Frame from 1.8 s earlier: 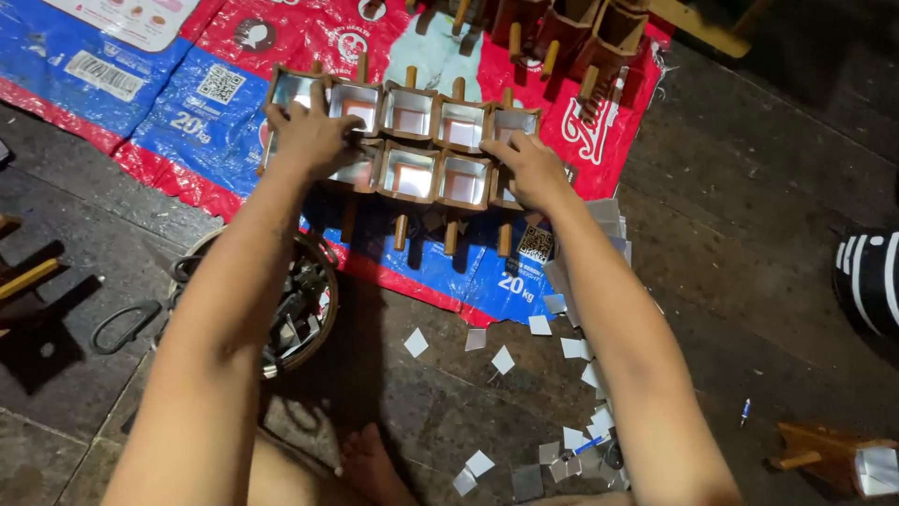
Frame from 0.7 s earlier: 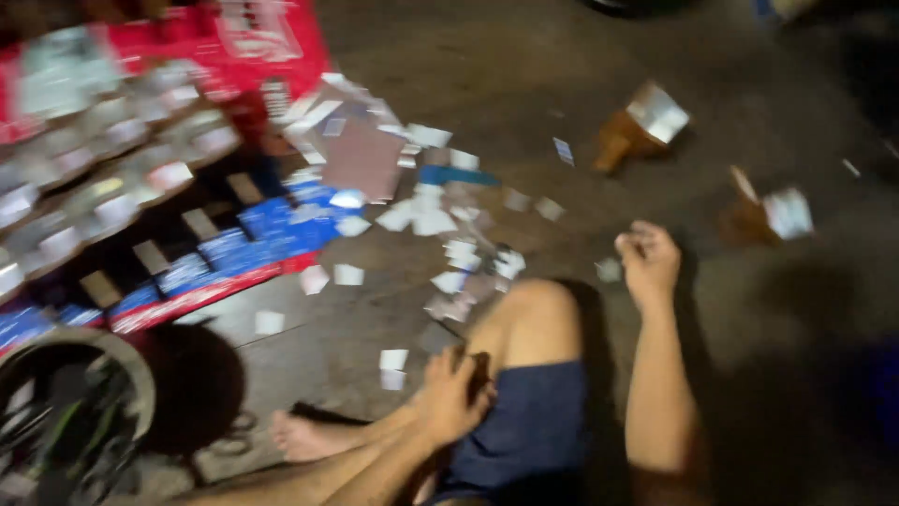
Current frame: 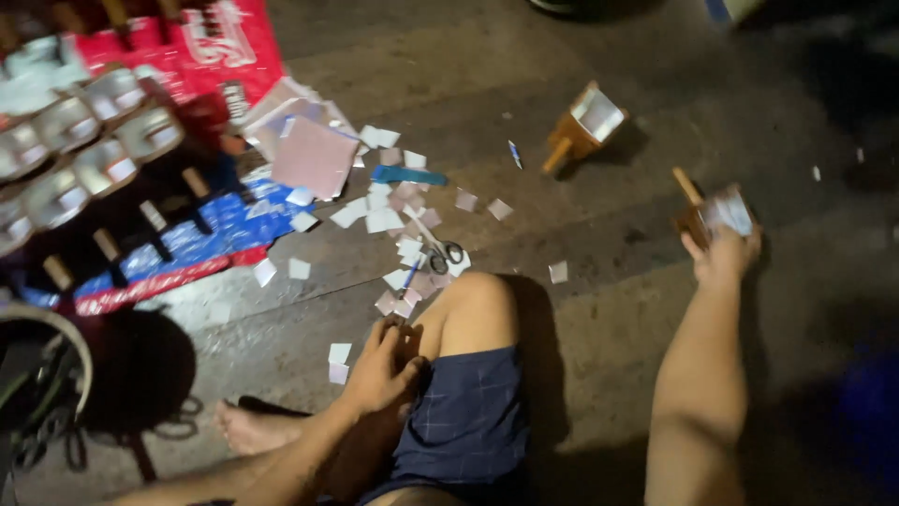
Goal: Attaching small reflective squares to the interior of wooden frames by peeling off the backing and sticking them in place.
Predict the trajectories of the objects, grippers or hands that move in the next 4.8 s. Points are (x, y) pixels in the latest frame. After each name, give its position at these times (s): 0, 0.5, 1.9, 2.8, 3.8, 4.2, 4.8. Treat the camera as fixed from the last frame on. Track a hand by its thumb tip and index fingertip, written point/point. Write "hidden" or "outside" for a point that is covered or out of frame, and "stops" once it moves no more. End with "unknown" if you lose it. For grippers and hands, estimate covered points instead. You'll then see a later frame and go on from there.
wooden box frame with peg handle: (711, 219) (338, 276) (245, 326) (134, 423) stops
folded silver reflective liner: (728, 214) (356, 270) (268, 319) (219, 355) (205, 485) (194, 492) (204, 458)
left hand: (417, 365)/(411, 332) (337, 327)/(310, 309) (233, 330)/(217, 317) (209, 416)/(166, 365) (147, 485)/(161, 498) (140, 498)/outside (154, 464)/(161, 490)
right hand: (719, 225)/(737, 207) (347, 283)/(368, 248) (268, 306)/(260, 284) (251, 347)/(249, 358) outside outside (172, 481)/(153, 479)

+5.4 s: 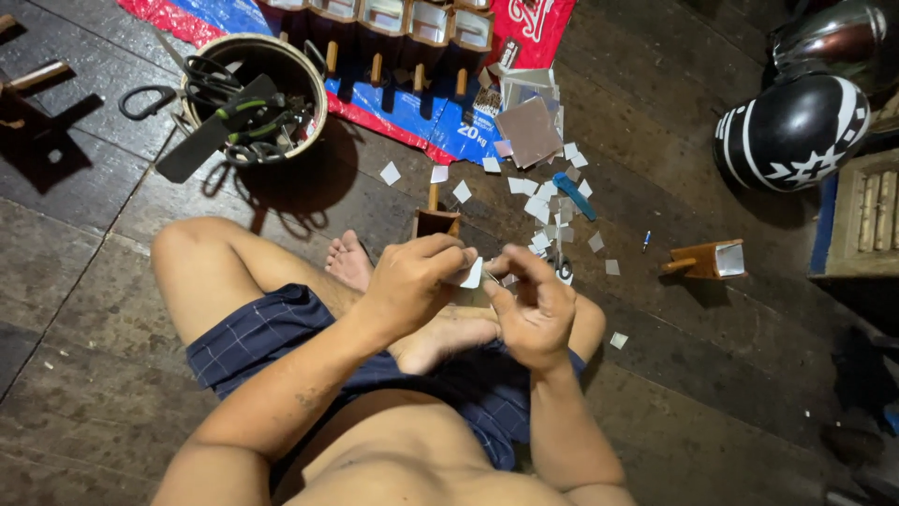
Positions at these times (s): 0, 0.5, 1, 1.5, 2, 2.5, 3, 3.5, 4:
folded silver reflective liner: (475, 274) (477, 281) (478, 284) (481, 283) (481, 285) (483, 284) (484, 284) (491, 277) (495, 282)
left hand: (467, 263)/(461, 271) (469, 264)/(459, 277) (463, 275)/(461, 279) (469, 280)/(465, 279) (469, 276)/(467, 280) (468, 278)/(468, 279) (476, 266)/(469, 276) (486, 282)/(483, 265) (495, 297)/(495, 274)
right hand: (485, 282)/(503, 250) (486, 293)/(507, 261) (490, 291)/(503, 270) (490, 297)/(509, 268) (498, 292)/(506, 280) (502, 292)/(517, 276) (506, 287)/(523, 259) (493, 280)/(500, 265) (506, 275)/(508, 274)

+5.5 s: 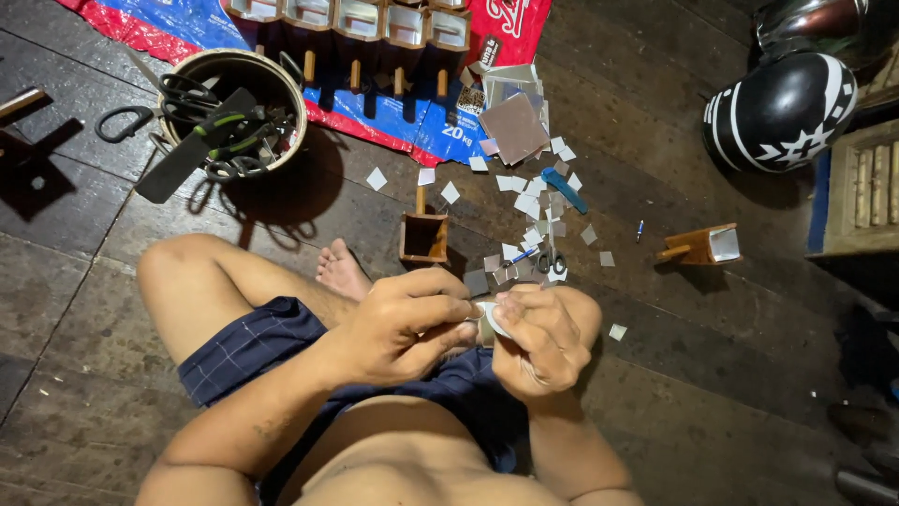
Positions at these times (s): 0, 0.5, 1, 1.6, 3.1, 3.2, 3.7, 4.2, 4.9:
folded silver reflective liner: (486, 320) (488, 326) (490, 324) (485, 316) (466, 305) (466, 305) (468, 303) (466, 300) (461, 298)
left hand: (470, 331)/(467, 329) (470, 343)/(469, 341) (473, 344)/(474, 338) (475, 334)/(473, 330) (460, 276)/(456, 292) (463, 279)/(451, 296) (467, 278)/(455, 297) (464, 281)/(452, 295) (457, 283)/(443, 298)
right hand: (480, 316)/(494, 313) (490, 323)/(494, 321) (486, 331)/(494, 319) (480, 311)/(484, 310) (458, 317)/(475, 301) (461, 312)/(476, 294) (472, 294)/(478, 281) (476, 302)/(483, 286) (544, 294)/(551, 277)

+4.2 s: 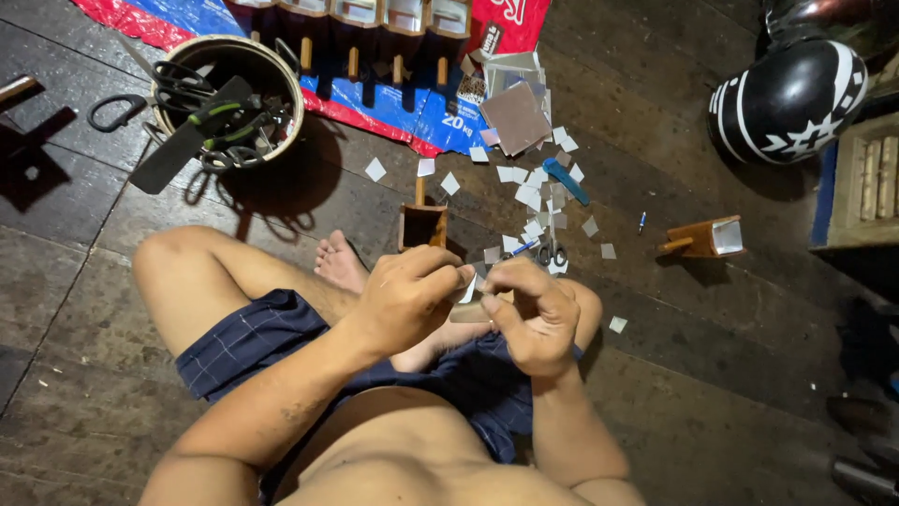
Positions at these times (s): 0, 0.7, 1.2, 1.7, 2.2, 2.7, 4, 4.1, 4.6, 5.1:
folded silver reflective liner: (471, 292) (465, 289) (487, 300) (490, 322) (481, 335) (487, 344) (481, 322) (481, 319) (469, 281) (470, 293)
left hand: (468, 273)/(456, 287) (462, 274)/(447, 289) (480, 317)/(483, 291) (463, 327)/(473, 322) (446, 349)/(458, 330) (460, 365)/(465, 349) (466, 337)/(454, 334) (473, 328)/(462, 327) (463, 302)/(447, 274) (463, 281)/(469, 276)
right hand: (481, 294)/(489, 279) (549, 287)/(558, 270) (498, 289)/(496, 297) (505, 320)/(497, 320) (488, 338)/(495, 330) (492, 353)/(504, 340) (487, 319)/(499, 317) (487, 301)/(495, 315) (500, 264)/(514, 278) (476, 287)/(483, 291)

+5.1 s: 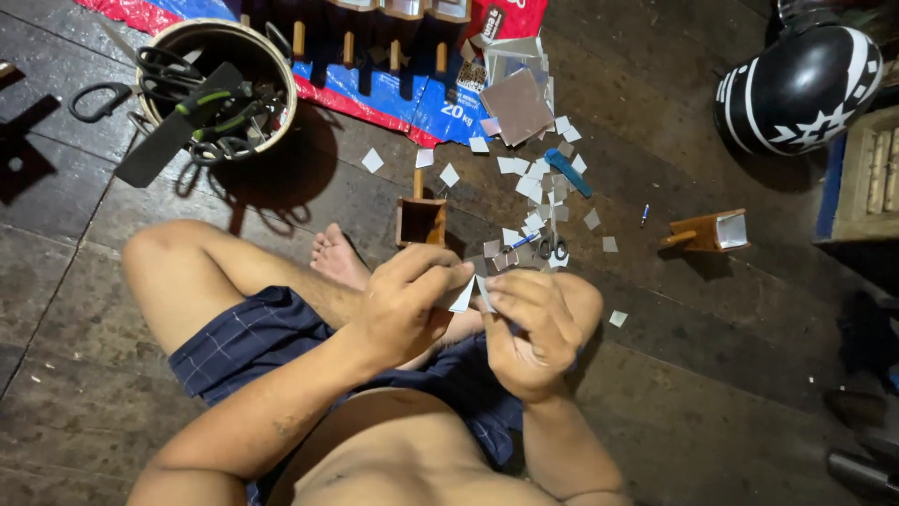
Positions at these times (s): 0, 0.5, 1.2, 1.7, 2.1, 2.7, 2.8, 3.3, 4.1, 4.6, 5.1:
folded silver reflective liner: (472, 294) (475, 307) (477, 310) (471, 307) (478, 306) (476, 301) (476, 300) (475, 290) (494, 324) (487, 329) (484, 339)
left hand: (464, 281)/(471, 276) (478, 285)/(461, 302) (482, 282)/(465, 304) (479, 300)/(457, 301) (485, 285)/(464, 295) (479, 275)/(459, 294) (480, 276)/(461, 294) (489, 297)/(475, 278) (466, 322)/(478, 323) (466, 337)/(469, 334) (467, 362)/(470, 349)
right hand: (478, 289)/(485, 293) (480, 296)/(494, 295) (485, 297)/(491, 310) (485, 304)/(497, 311) (492, 306)/(506, 303) (507, 304)/(522, 303) (510, 302)/(526, 299) (482, 293)/(493, 284) (511, 323)/(493, 318) (507, 325)/(491, 323) (495, 342)/(491, 331)

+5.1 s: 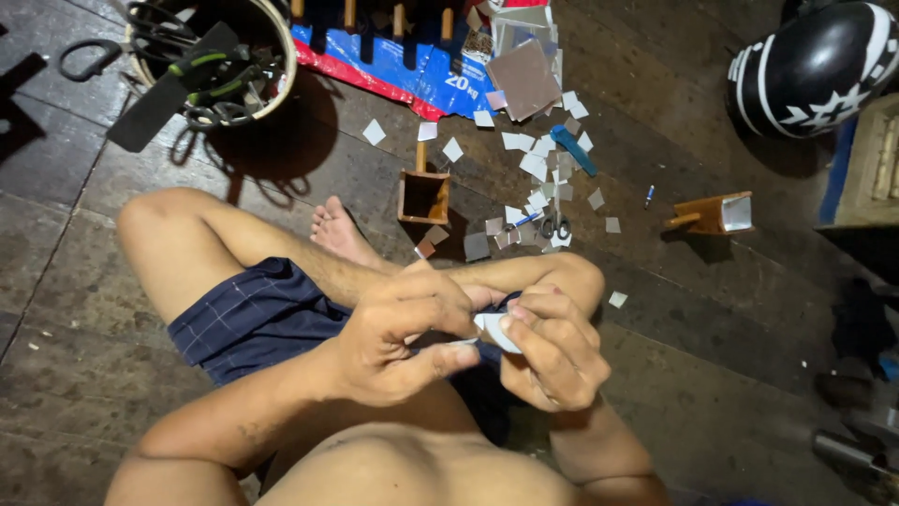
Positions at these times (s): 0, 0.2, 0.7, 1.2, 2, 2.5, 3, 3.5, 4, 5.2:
folded silver reflective liner: (492, 330) (488, 322) (473, 310) (487, 313) (482, 309) (477, 273) (481, 282) (482, 297) stops
left hand: (475, 356)/(477, 341) (469, 350)/(472, 334) (448, 299)/(435, 299) (465, 298)/(475, 302) (472, 303)/(464, 311) (462, 259)/(480, 239) (471, 266)/(468, 279) (478, 279)/(462, 299) stops
right hand: (502, 332)/(498, 322) (499, 330)/(503, 312) (494, 304)/(493, 311) (497, 304)/(499, 299) (493, 300)/(486, 304) (490, 268)/(488, 273) (482, 288)/(501, 271) (492, 287)/(495, 290) (490, 283)/(489, 288) (496, 296)/(503, 283)

